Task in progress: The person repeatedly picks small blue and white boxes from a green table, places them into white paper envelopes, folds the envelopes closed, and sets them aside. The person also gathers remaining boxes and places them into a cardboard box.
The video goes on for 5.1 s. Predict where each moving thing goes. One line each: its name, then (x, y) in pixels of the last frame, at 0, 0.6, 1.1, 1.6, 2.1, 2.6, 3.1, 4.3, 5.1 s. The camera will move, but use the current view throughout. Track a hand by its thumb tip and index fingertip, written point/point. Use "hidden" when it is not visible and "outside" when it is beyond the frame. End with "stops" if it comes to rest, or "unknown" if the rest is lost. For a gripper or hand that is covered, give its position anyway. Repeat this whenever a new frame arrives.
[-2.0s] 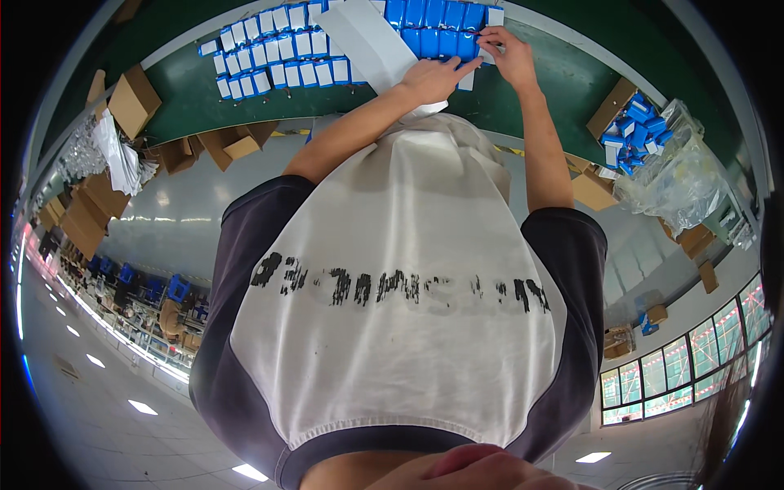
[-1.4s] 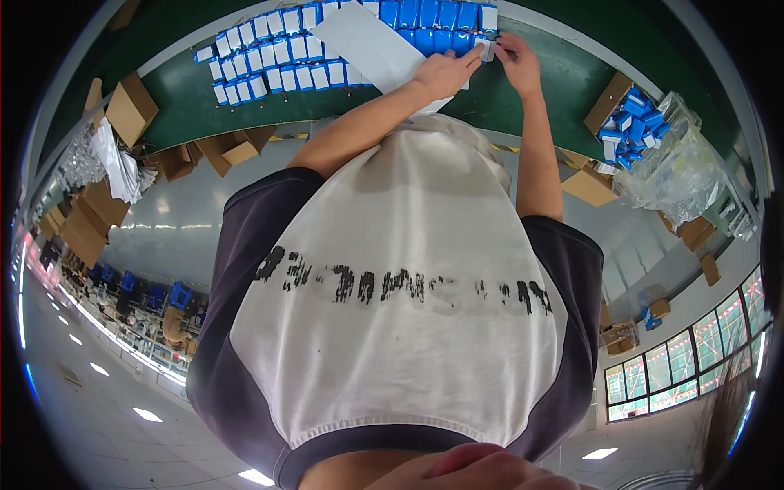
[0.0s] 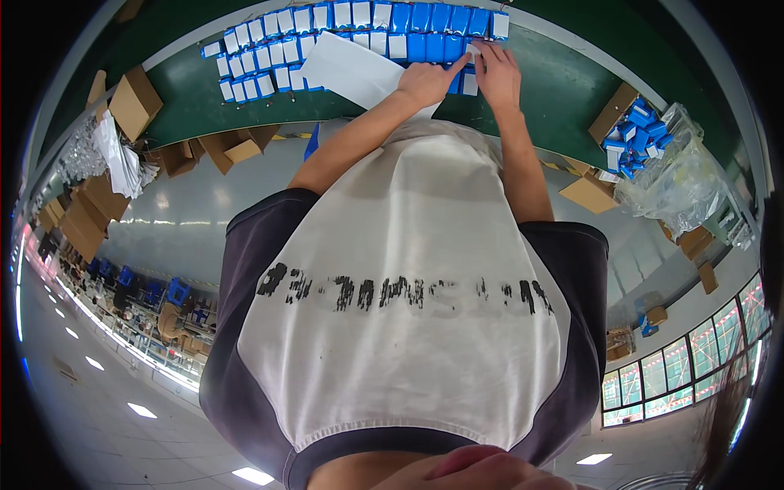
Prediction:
white sticker backing sheet: (358, 72) (378, 73) (398, 65) (399, 57) (394, 67) (389, 51) (398, 84) (403, 73) (411, 73)
small white sticker: hidden hidden hidden hidden hidden hidden (495, 27) (476, 23) (462, 15)
left hand: (438, 81)/(467, 56) (371, 2)/outside (340, 40)/(362, 25) (358, 21)/(384, 23) (366, 16)/(396, 15) (363, 7)/(368, 5) (405, 48)/(408, 46) (442, 60)/(449, 52) (440, 46)/(463, 25)
right hand: (478, 58)/(475, 46) (452, 58)/(457, 36) (426, 36)/(425, 34) (422, 27)/(451, 18) (401, 47)/(410, 27) (409, 53)/(406, 31) (503, 22)/(507, 18) (487, 17)/(486, 6) (469, 15)/outside

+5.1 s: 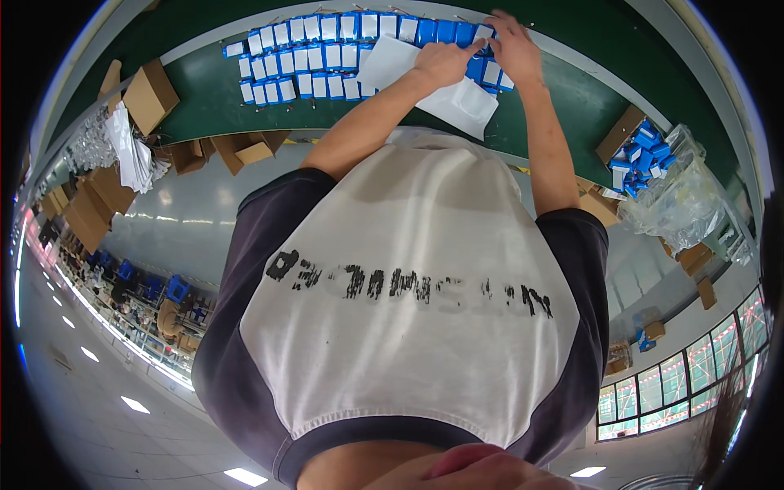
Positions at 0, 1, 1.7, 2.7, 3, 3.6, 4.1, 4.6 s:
white sticker backing sheet: (431, 88) (429, 97) (430, 94) (408, 94) (410, 96) (278, 102) (257, 99) (230, 138)
small white sticker: (484, 36) (463, 43) (489, 64) (477, 68) (473, 71) hidden hidden hidden
left hand: (460, 64)/(484, 44) (449, 73)/(467, 56) (454, 66)/(467, 44) (447, 88)/(471, 77) (443, 82)/(457, 71) (279, 24)/(295, 30) (314, 71)/(347, 75) (255, 90)/(280, 73)
right hand: (491, 35)/(489, 18) (463, 35)/(461, 24) (492, 56)/(498, 46) (478, 70)/(473, 58) (484, 78)/(478, 68) (423, 103)/(408, 83) (367, 161)/(400, 109) (342, 159)/(350, 144)

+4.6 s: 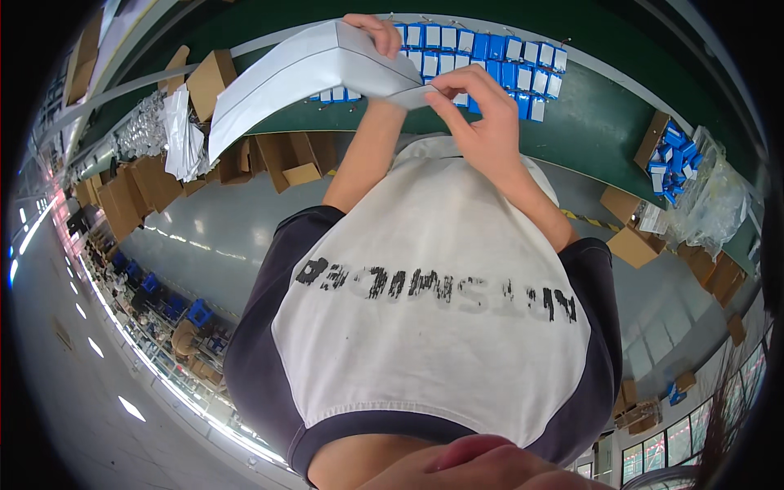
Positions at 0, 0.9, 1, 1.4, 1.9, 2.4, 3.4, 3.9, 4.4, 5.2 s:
white sticker backing sheet: (321, 67) (505, 149) (509, 149) (513, 149) (513, 150) (512, 147) (504, 146) (526, 121) (522, 75) (532, 32)
small white sticker: (416, 97) (524, 108) (525, 108) (551, 90) (516, 107) (506, 106) (508, 101) hidden hidden hidden
left hand: (352, 34)/(375, 28) (494, 127)/(511, 118) (498, 124)/(518, 115) (500, 120)/(516, 112) (485, 131)/(498, 123) (485, 130)/(504, 115) (486, 121)/(500, 111) (499, 54)/(515, 44) (471, 10)/(474, 0) outside
right hand: (426, 102)/(436, 85) (526, 99)/(528, 97) (525, 100)/(527, 98) (545, 99)/(547, 87) (518, 100)/(516, 91) (508, 98)/(506, 89) (516, 111)/(507, 98) (512, 88)/(482, 93) (535, 39)/(542, 22) (571, 27)/(566, 30)

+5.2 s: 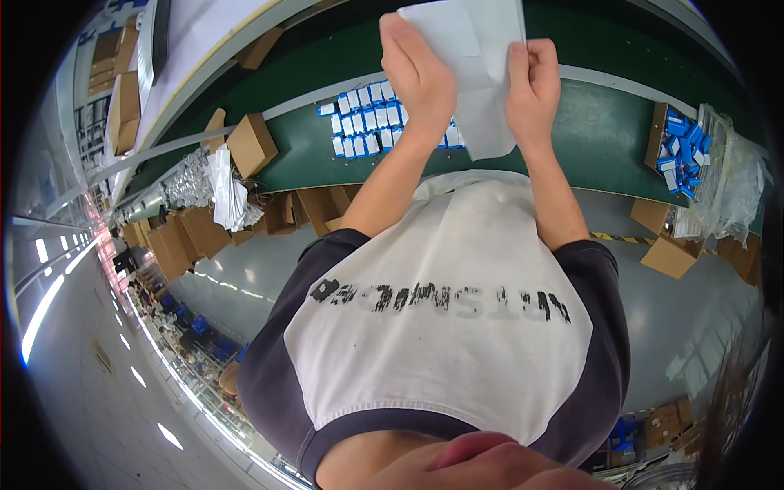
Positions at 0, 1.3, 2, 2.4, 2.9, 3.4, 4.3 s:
white sticker backing sheet: (475, 67) (468, 84) (423, 128) (432, 137) (435, 138) (434, 143) (430, 149)
small white sticker: hidden (485, 64) (518, 92) (514, 106) (505, 118) (503, 113) (514, 86)
left hand: (418, 20)/(432, 22) (463, 64)/(468, 57) (487, 119)/(485, 118) (493, 132)/(492, 124) (492, 136)/(501, 116) (493, 146)/(501, 131) (488, 148)/(489, 125)
right hand: (512, 48)/(513, 52) (490, 94)/(491, 67) (524, 86)/(525, 84) (510, 107)/(509, 105) (508, 108)/(509, 108) (507, 107)/(501, 96) (521, 90)/(516, 78)

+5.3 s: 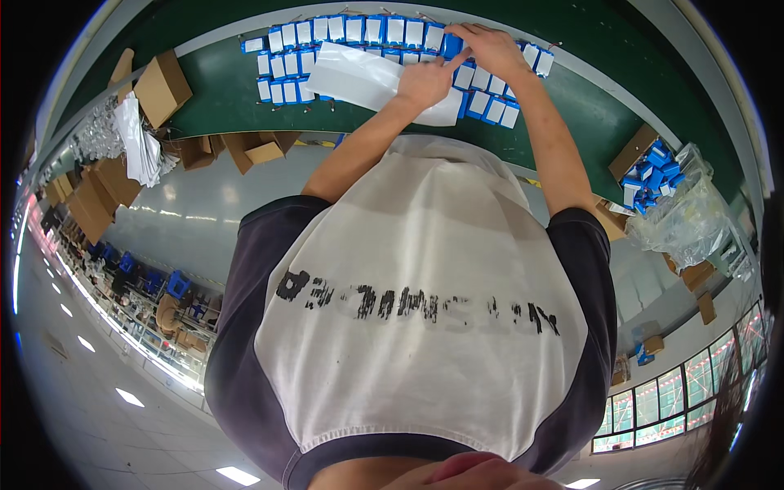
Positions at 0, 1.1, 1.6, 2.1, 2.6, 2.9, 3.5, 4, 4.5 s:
white sticker backing sheet: (377, 83) (366, 99) (369, 89) (336, 98) (417, 93) (415, 111) (400, 44) (413, 49) (431, 160)
small white sticker: (467, 49) (451, 47) (451, 45) hidden hidden hidden hidden hidden hidden
small white sticker: hidden hidden hidden hidden hidden hidden (391, 106) (461, 92) (447, 102)
left hand: (445, 73)/(466, 49) (435, 83)/(443, 59) (438, 79)/(448, 50) (320, 13)/(353, 5) (376, 62)/(411, 63) (393, 82)/(392, 93) (369, 119)/(372, 84) (372, 102)/(383, 85) (363, 138)/(376, 137)
right hand: (477, 44)/(450, 29) (466, 44)/(439, 34) (462, 45)/(453, 33) (394, 106)/(394, 70) (434, 82)/(419, 74) (442, 102)/(445, 81) (406, 102)/(408, 96) (468, 89)/(472, 83) (450, 97)/(452, 93)

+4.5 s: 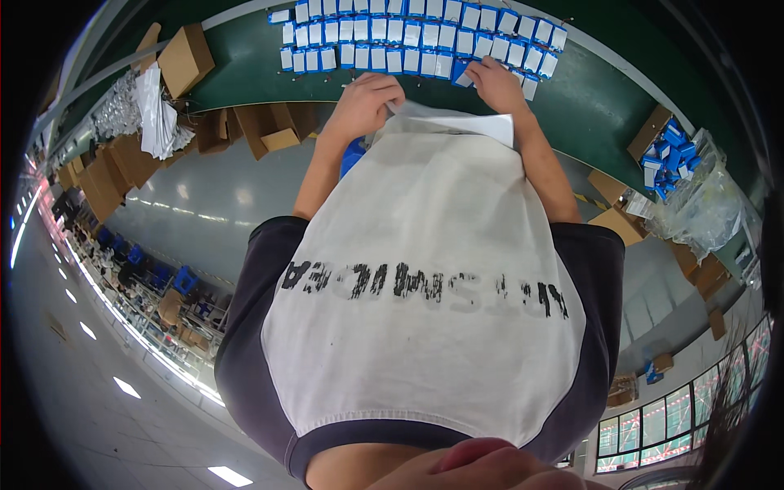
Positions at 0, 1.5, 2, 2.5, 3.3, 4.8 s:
white sticker backing sheet: (451, 124) (470, 116) (470, 123) (472, 120) (460, 108) (455, 103)
small white sticker: (466, 77) (477, 73) (463, 72) (462, 74) (445, 69) hidden
left hand: (382, 99)/(395, 99) (450, 98)/(461, 77) (453, 102)/(469, 86) (454, 102)/(476, 82) (431, 93)/(440, 73) (430, 91)/(447, 66)
right hand: (469, 72)/(470, 69) (485, 72)/(482, 61) (481, 75)/(474, 71) (486, 79)/(475, 70) (453, 70)/(453, 60) (457, 65)/(459, 58)

